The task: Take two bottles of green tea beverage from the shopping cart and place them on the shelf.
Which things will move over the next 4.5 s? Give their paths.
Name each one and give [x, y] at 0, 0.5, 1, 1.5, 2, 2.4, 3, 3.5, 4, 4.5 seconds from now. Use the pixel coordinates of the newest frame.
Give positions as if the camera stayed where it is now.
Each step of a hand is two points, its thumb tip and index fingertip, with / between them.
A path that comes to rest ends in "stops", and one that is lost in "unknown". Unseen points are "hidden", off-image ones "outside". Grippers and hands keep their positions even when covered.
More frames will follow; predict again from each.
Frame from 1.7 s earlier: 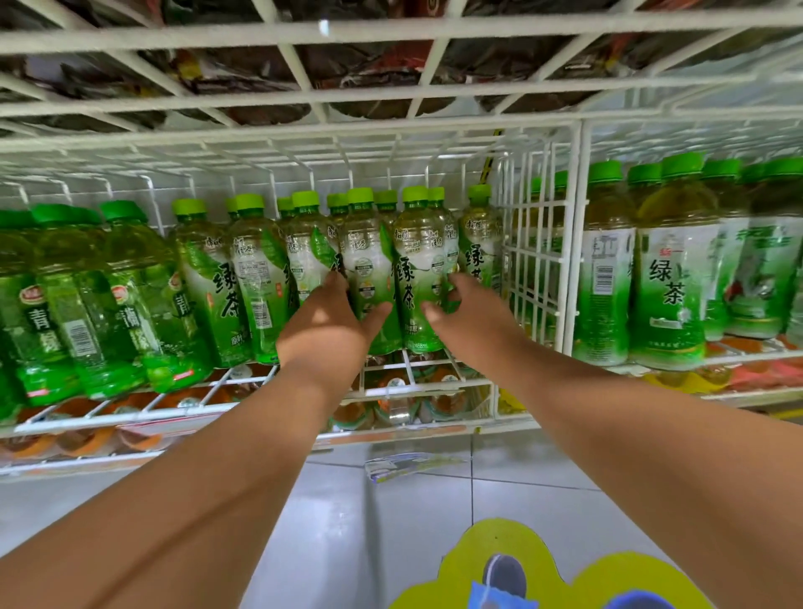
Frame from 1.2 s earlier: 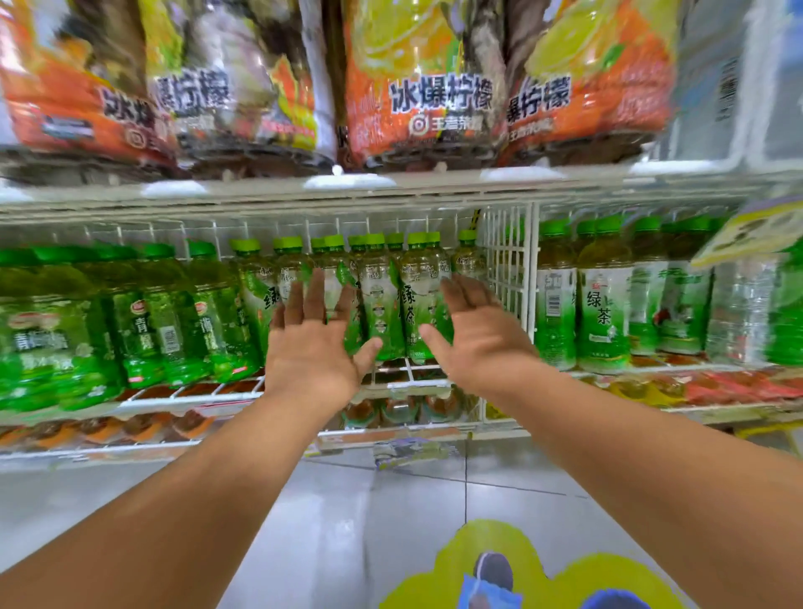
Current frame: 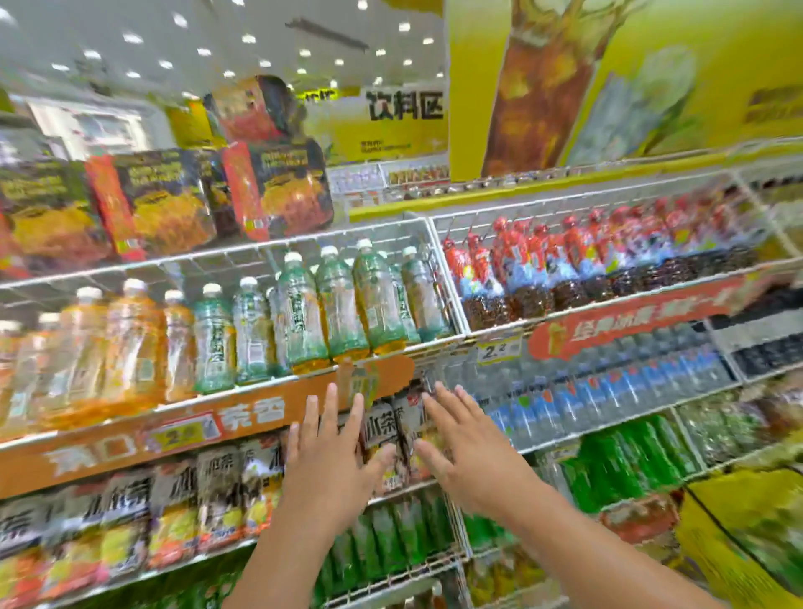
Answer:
left hand: [393, 438]/[359, 387] [372, 369]/[352, 323] [408, 340]/[393, 295] [640, 359]/[604, 304] outside outside outside outside outside outside
right hand: [417, 436]/[425, 386] [375, 360]/[390, 314] [416, 341]/[435, 300] [655, 345]/[664, 297] outside outside outside outside outside outside

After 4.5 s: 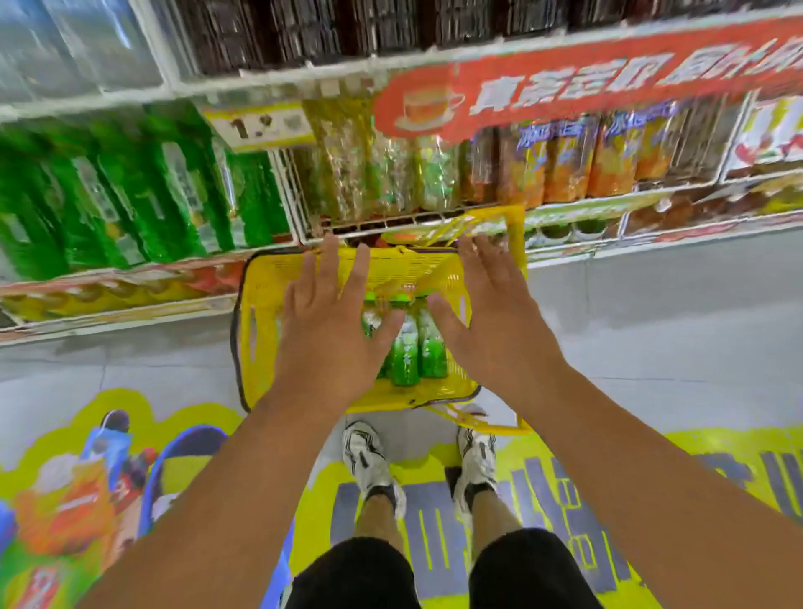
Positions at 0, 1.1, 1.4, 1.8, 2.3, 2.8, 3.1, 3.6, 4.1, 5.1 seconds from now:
green tea bottle: [403, 344] [403, 339] [401, 340] [387, 342] [381, 325] [344, 299] [292, 190] hidden hidden hidden
green tea bottle: [432, 340] [429, 332] [428, 331] [414, 334] [420, 324] [463, 296] [648, 195] hidden hidden hidden
left hand: [403, 309]/[361, 245] [417, 349]/[390, 324] [414, 348]/[396, 337] [401, 347]/[381, 348] [396, 335]/[379, 328] [372, 311]/[343, 294] [377, 231]/[311, 194] unknown
right hand: [432, 292]/[467, 234] [427, 343]/[435, 339] [423, 341]/[439, 331] [399, 344]/[412, 341] [405, 334]/[419, 328] [437, 315]/[454, 295] [558, 238]/[569, 207] unknown

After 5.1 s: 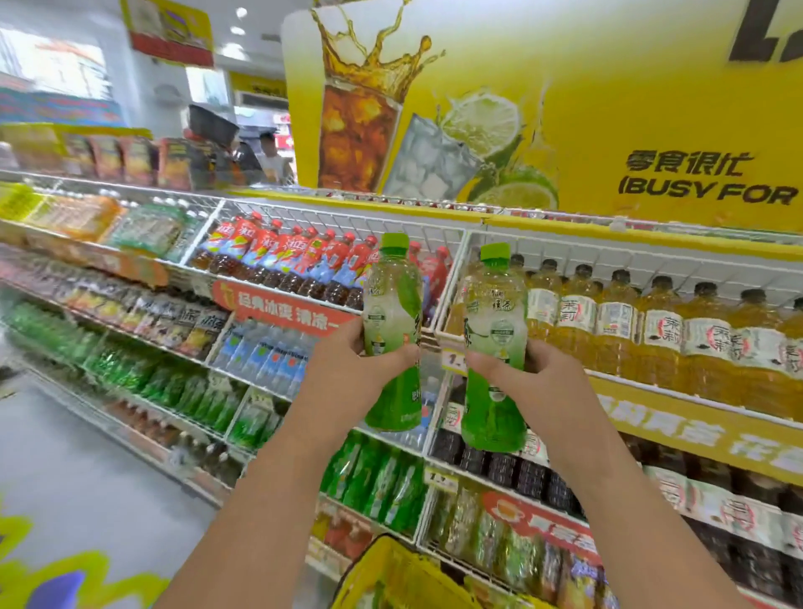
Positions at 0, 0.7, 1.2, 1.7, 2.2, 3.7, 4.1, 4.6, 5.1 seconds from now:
green tea bottle: [393, 333] outside outside outside [45, 306] [206, 392] [216, 397] [217, 400] [210, 400]
green tea bottle: [494, 348] [108, 359] outside [24, 297] [79, 312] [228, 400] [239, 407] stops
left hand: [418, 345]/[403, 328] outside outside outside [50, 318]/[51, 309] [207, 399]/[208, 396] [217, 402]/[213, 405] [216, 409]/[216, 396] [205, 409]/[209, 392]
right hand: [472, 350]/[478, 344] [63, 370]/[83, 359] outside [5, 300]/[16, 296] [64, 314]/[73, 311] [219, 399]/[223, 405] [230, 405]/[237, 411] [227, 413]/[238, 412] [217, 407]/[238, 404]

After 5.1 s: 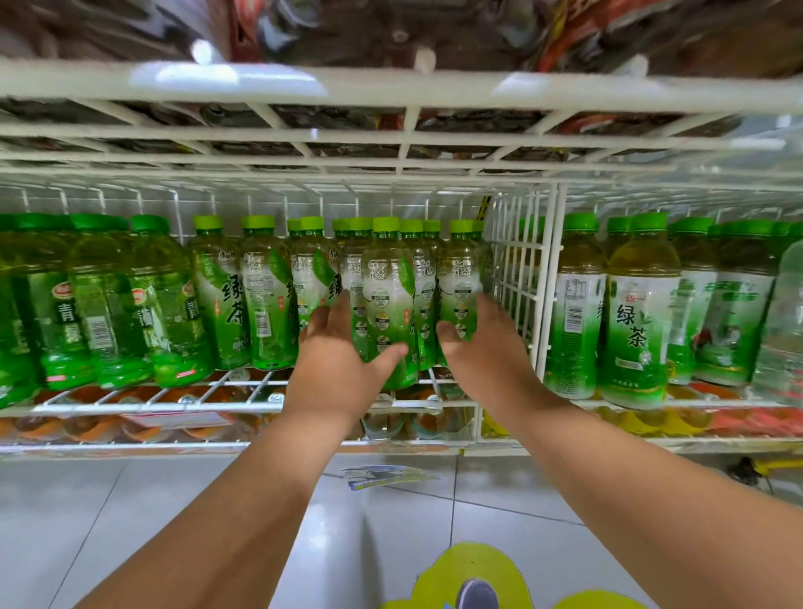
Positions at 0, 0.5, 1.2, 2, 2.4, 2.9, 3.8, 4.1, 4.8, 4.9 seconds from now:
left hand: [402, 345]/[342, 289] [374, 428]/[292, 300] unknown
right hand: [439, 323]/[476, 286] [527, 427]/[556, 307] unknown

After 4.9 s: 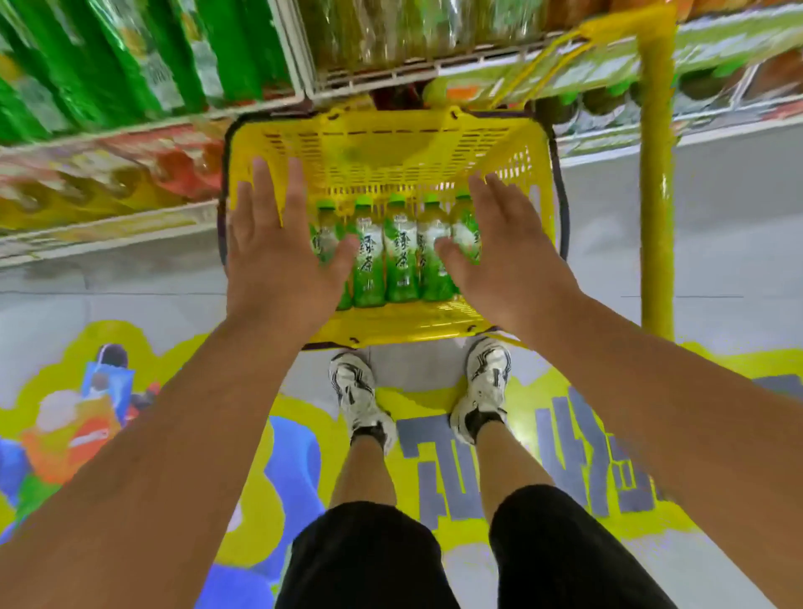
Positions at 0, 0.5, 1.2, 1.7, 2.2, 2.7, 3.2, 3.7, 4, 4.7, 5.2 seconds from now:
green tea bottle: [287, 280] [287, 280] [301, 244] [317, 243] [313, 215] outside hidden hidden hidden hidden hidden
green tea bottle: [400, 250] [400, 250] [401, 247] [401, 244] [439, 231] [542, 90] hidden hidden hidden hidden hidden
left hand: [353, 233]/[290, 159] [349, 242]/[306, 193] [316, 261]/[275, 223] [325, 258]/[287, 220] [335, 221]/[279, 175] [225, 30]/outside unknown
right hand: [443, 236]/[479, 172] [401, 245]/[427, 206] [393, 268]/[397, 270] [390, 259]/[400, 269] [422, 247]/[442, 265] [503, 131]/[536, 140] unknown

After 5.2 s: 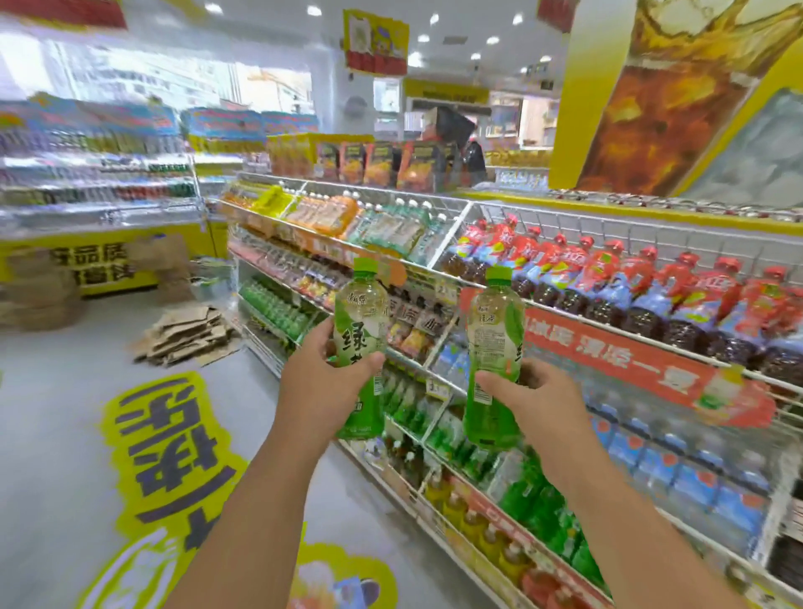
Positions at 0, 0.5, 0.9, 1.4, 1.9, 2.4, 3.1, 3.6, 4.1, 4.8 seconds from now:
green tea bottle: [361, 349] [243, 298] [242, 254] [243, 246] [281, 244] [308, 264] [333, 344] [357, 375] [374, 368] [378, 376]
green tea bottle: [494, 358] [345, 303] [314, 260] [295, 250] [321, 252] [341, 277] [343, 354] [363, 391] [388, 381] [388, 386]
left hand: [381, 349]/[343, 313] [254, 289]/[223, 267] [251, 249]/[223, 234] [249, 243]/[238, 232] [284, 241]/[283, 231] [311, 263]/[310, 253] [336, 349]/[336, 336] [360, 381]/[358, 368] [378, 372]/[373, 363] [374, 383]/[378, 370]
right hand: [476, 373]/[488, 364] [331, 307]/[342, 302] [302, 263]/[314, 260] [282, 252]/[301, 252] [312, 255]/[324, 255] [326, 276]/[353, 279] [329, 357]/[345, 353] [352, 393]/[363, 391] [380, 377]/[396, 383] [382, 390]/[397, 389]

